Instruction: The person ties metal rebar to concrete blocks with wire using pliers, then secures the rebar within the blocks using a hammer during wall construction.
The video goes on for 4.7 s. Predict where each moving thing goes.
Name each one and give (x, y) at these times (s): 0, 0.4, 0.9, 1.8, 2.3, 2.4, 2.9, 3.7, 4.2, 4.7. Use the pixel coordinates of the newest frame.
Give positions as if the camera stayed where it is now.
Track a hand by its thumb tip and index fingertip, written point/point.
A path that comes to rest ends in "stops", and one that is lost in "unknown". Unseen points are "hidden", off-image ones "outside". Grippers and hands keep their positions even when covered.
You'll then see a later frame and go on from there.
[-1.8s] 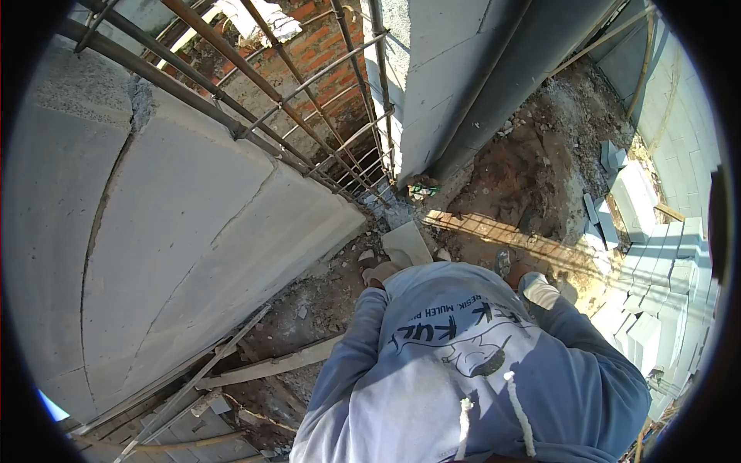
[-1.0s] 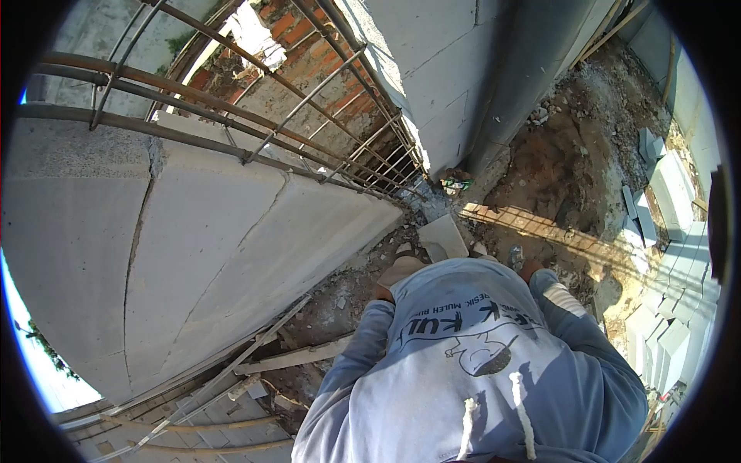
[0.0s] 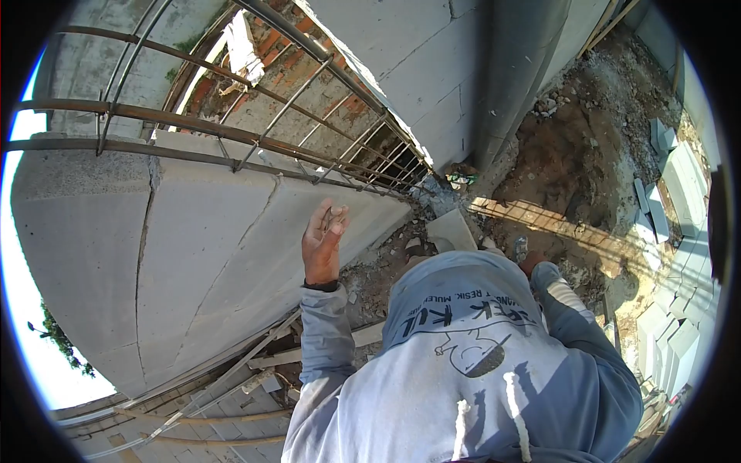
club hammer with wooden handle: hidden hidden hidden (498, 205) (407, 100) (302, 44) (81, 123) (115, 90) (98, 116) (81, 128)
small metal nail: (333, 216) (308, 206) (288, 166) (296, 176) (315, 208) (330, 213) (328, 193) (340, 222) (295, 177) hidden
left hand: (336, 221)/(334, 205) (320, 195)/(314, 188) (302, 165)/(292, 167) (310, 176)/(300, 174) (326, 204)/(323, 203) (338, 208)/(334, 207) (337, 190)/(334, 187) (345, 215)/(345, 214) (298, 177)/(294, 175) (309, 172)/(301, 175)
right hand: (517, 266)/(527, 266) (519, 270)/(529, 269) (517, 266)/(521, 265) (511, 230)/(515, 217) (345, 182)/(313, 129) (232, 184)/(192, 102) (91, 152)/(77, 132) (130, 114)/(108, 107) (109, 133)/(104, 120) (77, 163)/(72, 143)

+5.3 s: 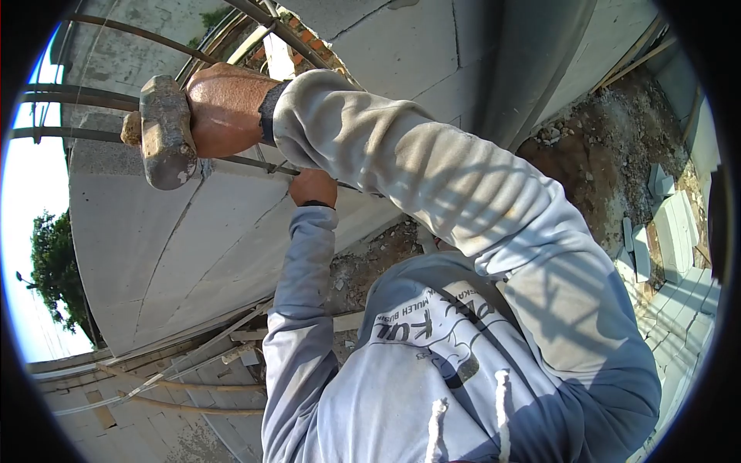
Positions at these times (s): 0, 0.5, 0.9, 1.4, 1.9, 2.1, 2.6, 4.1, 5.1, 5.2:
club hammer with wooden handle: (166, 133) (170, 131) (175, 127) (386, 201) (370, 149) (360, 144) (341, 138) (345, 141) (348, 143) (353, 137)
right hand: (168, 164)/(158, 143) (170, 164)/(161, 142) (189, 155)/(181, 132) (373, 218)/(370, 200) (360, 166)/(367, 171) (348, 166)/(358, 178) (340, 156)/(352, 162) (349, 159)/(355, 164) stops

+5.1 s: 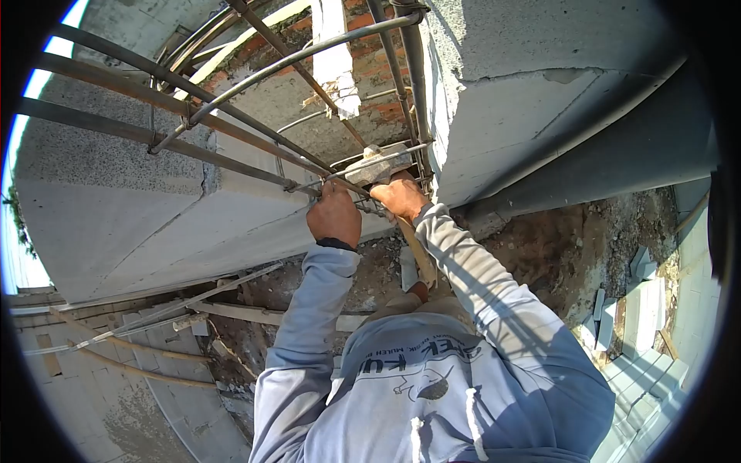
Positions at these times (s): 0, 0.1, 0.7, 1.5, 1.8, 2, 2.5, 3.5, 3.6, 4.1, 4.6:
right hand: (378, 198)/(376, 194) (379, 192)/(376, 195) (377, 193)/(379, 195) (385, 197)/(381, 198) (388, 199)/(383, 197) (387, 200)/(384, 197) (378, 181)/(385, 185) (378, 185)/(381, 193) (377, 195)/(377, 200) (374, 191)/(378, 201) (379, 195)/(380, 197)

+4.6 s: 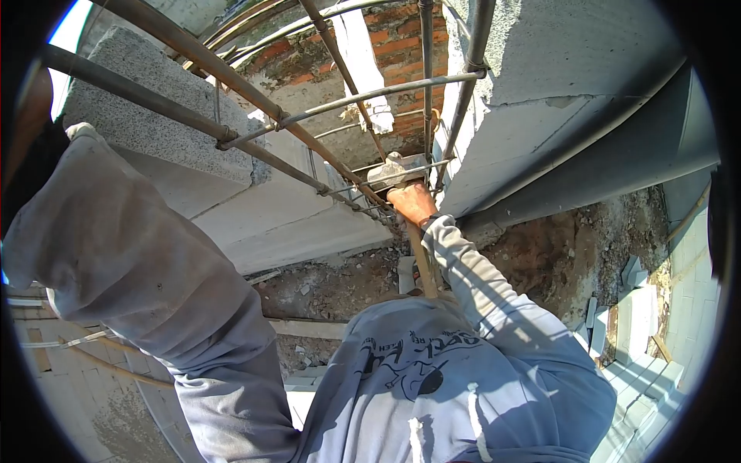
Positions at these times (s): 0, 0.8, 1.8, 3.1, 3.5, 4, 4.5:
club hammer with wooden handle: (397, 172) (392, 175) (388, 179) (390, 176) (388, 176) (399, 172) (427, 208)
right hand: (393, 203)/(394, 204) (387, 204)/(392, 210) (387, 204)/(389, 210) (383, 200)/(385, 212) (383, 203)/(389, 214) (401, 198)/(405, 199) (422, 222)/(420, 209)

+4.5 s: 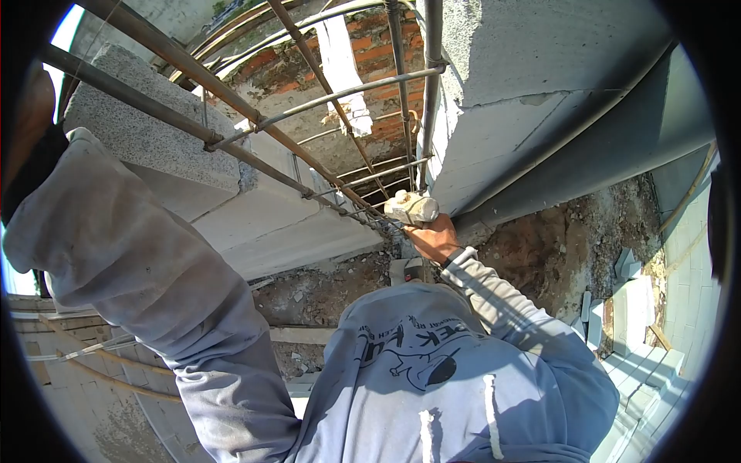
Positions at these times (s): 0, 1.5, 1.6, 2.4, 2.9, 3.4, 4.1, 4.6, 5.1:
club hammer with wooden handle: (411, 210) (429, 250) (428, 252) (457, 254) (468, 271) (495, 295) (480, 295) (478, 301) (446, 287)
small metal nail: hidden hidden hidden hidden hidden hidden hidden (374, 337) (366, 285)
right hand: (407, 223)/(405, 211) (431, 268)/(436, 263) (431, 269)/(436, 265) (467, 282)/(470, 282) (474, 288)/(476, 286) (495, 311)/(497, 310) (485, 314)/(489, 311) (479, 318)/(483, 313) (445, 296)/(449, 302)

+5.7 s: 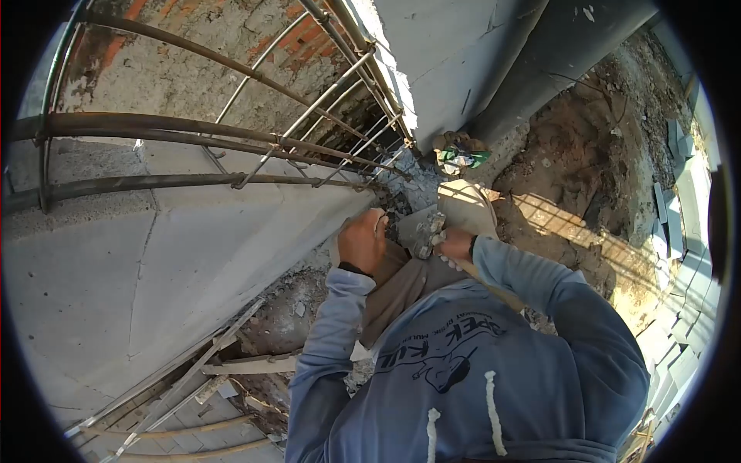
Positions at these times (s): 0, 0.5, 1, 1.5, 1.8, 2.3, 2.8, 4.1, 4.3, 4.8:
club hammer with wooden handle: (426, 234) (414, 220) (411, 219) (424, 204) (427, 184) (402, 182) (418, 181) (410, 185) stops
left hand: (383, 219)/(379, 216) (364, 179)/(361, 176) (353, 177)/(352, 171) (345, 174)/(342, 174) (344, 179)/(342, 176) (347, 177)/(343, 176) (347, 170)/(344, 174) (349, 177)/(345, 179) (346, 176)/(344, 179) (370, 185)/(362, 187)
right hand: (433, 252)/(440, 258) (418, 233)/(424, 231) (417, 234)/(423, 232) (436, 227)/(431, 215) (422, 204)/(422, 190) (389, 198)/(382, 191) (406, 200)/(399, 201) (408, 203)/(406, 201) stops

